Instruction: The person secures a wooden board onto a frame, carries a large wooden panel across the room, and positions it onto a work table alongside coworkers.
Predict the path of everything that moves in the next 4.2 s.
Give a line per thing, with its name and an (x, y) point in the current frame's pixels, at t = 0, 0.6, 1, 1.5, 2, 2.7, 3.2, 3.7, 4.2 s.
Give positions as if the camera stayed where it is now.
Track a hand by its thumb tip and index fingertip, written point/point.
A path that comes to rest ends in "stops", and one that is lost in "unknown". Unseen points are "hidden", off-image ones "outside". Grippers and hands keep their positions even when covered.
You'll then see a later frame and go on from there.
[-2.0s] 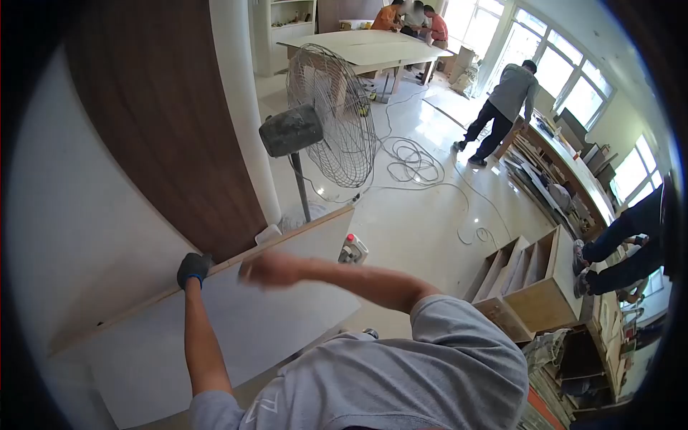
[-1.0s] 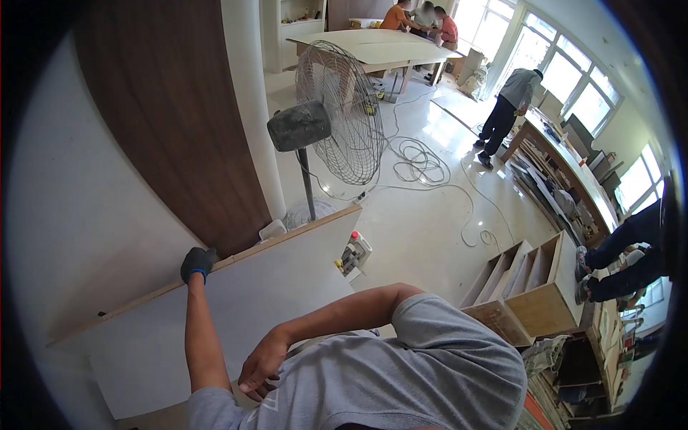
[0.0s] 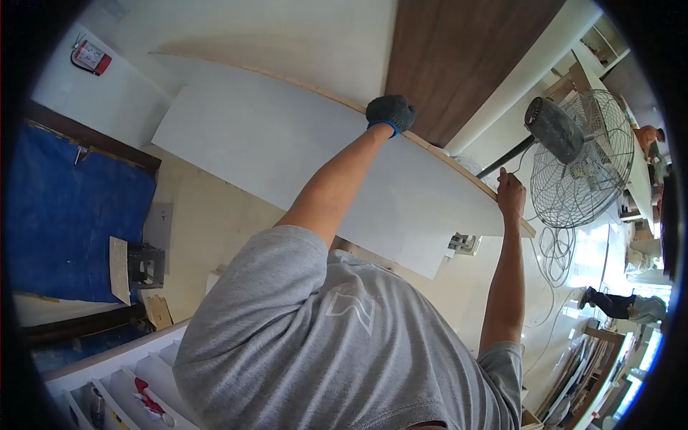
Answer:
large white panel with wooden edge: (317, 167) (312, 168) (312, 165) (329, 154) (371, 179) (372, 186) (371, 181) (384, 184) (375, 178)
right hand: (503, 169)/(502, 180) (505, 169)/(502, 180) (505, 169)/(502, 181) (500, 183)/(500, 180) (504, 171)/(500, 179) (504, 171)/(499, 179) (494, 172)/(495, 176) (502, 171)/(497, 179) (503, 172)/(498, 180)

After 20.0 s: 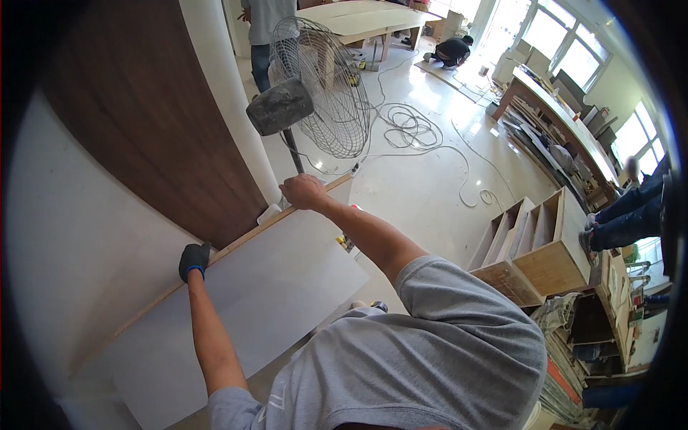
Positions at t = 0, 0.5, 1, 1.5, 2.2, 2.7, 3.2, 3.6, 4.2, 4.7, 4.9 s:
large white panel with wooden edge: (240, 302) (214, 329) (216, 332) (211, 334) (207, 337) (210, 337) (234, 305) (233, 303) (225, 301) stops
left hand: (207, 242)/(199, 254) (202, 244)/(199, 252) (196, 238)/(196, 244) stops

